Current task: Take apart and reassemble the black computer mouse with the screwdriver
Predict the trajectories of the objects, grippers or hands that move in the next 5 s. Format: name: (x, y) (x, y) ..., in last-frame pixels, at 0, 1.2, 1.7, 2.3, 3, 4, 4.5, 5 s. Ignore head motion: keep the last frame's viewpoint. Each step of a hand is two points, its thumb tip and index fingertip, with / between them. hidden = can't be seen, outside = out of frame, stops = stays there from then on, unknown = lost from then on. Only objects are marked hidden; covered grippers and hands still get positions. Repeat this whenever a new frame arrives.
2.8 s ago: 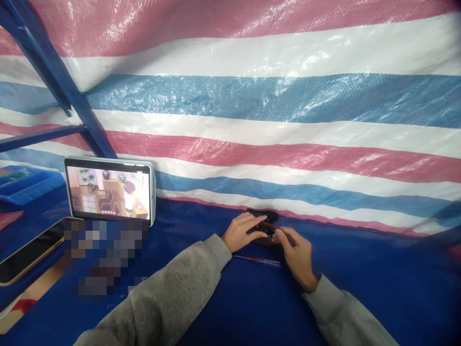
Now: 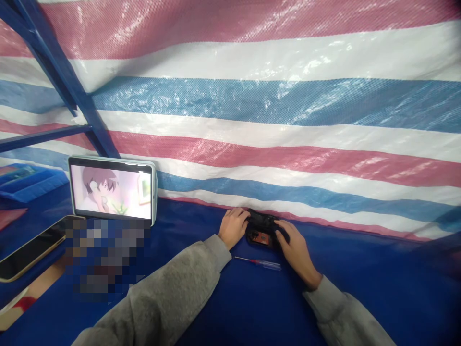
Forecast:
black mouse top shell: (265, 222) (273, 229) (269, 236) (267, 236) (264, 236) (264, 237) (264, 237) (265, 234)
left hand: (245, 220)/(251, 217) (261, 233)/(263, 212) (261, 251)/(264, 211) (261, 249)/(266, 213) (262, 250)/(265, 215) (261, 249)/(266, 217) (261, 249)/(266, 217) (263, 244)/(264, 215)
right hand: (278, 230)/(274, 222) (276, 239)/(282, 223) (270, 243)/(274, 227) (269, 244)/(268, 225) (268, 244)/(264, 227) (268, 244)/(263, 228) (267, 244)/(263, 227) (269, 241)/(267, 223)

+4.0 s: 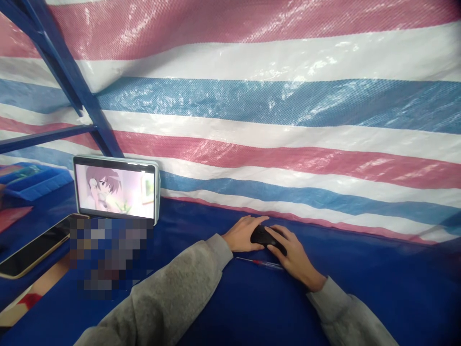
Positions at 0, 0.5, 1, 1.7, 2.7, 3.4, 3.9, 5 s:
black mouse top shell: (267, 238) (267, 238) (268, 234) (269, 228) (268, 233) stops
small screwdriver with clear and red handle: (261, 262) (261, 262) (261, 262) (261, 262) (262, 260) (275, 215) (279, 216) (275, 216)
left hand: (264, 250)/(269, 218) (264, 250)/(269, 218) (266, 245)/(267, 216) (262, 226)/(263, 213) (265, 231)/(268, 223) (261, 223)/(262, 222) (263, 224)/(260, 225) (259, 220)/(257, 223)
right hand: (271, 245)/(266, 229) (270, 245)/(266, 228) (272, 242)/(270, 224) (280, 235)/(279, 224) (279, 265)/(279, 264) (285, 211)/(287, 218) (290, 213)/(293, 220) (288, 212)/(291, 219)

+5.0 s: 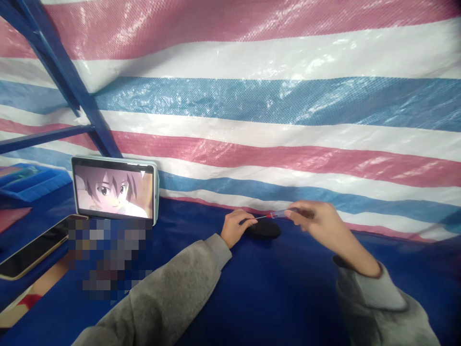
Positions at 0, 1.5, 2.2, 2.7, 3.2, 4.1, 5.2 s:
black mouse top shell: (264, 233) (269, 234) (270, 235) (273, 236) stops
black mouse base: (264, 227) (272, 230) (273, 230) (276, 231) stops
small screwdriver with clear and red handle: (274, 215) (288, 211) (286, 214) (290, 220) stops
left hand: (257, 220)/(256, 223) (266, 241)/(271, 226) (266, 242)/(272, 227) (264, 240)/(274, 228) stops
right hand: (286, 211)/(289, 218) (281, 203)/(295, 214) (281, 206)/(292, 215) (293, 207)/(286, 208) (283, 207)/(283, 210) (290, 210)/(285, 205) (283, 209)/(282, 208)

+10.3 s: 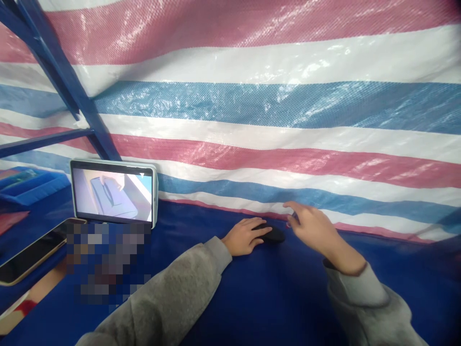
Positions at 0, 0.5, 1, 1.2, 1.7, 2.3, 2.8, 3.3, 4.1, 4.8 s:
right hand: (292, 215)/(284, 207) (281, 213)/(283, 209) (291, 212)/(284, 207) (288, 210)/(285, 209) (292, 213)/(285, 208) (287, 210)/(282, 209) (291, 213)/(285, 206) (285, 213)/(283, 211) (292, 214)/(289, 219) (289, 215)/(290, 218)

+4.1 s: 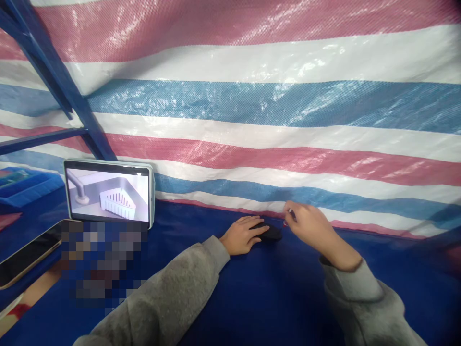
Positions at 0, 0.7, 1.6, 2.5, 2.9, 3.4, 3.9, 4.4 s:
right hand: (289, 212)/(286, 217) (286, 213)/(287, 216) (291, 215)/(283, 211) (282, 211)/(281, 208) stops

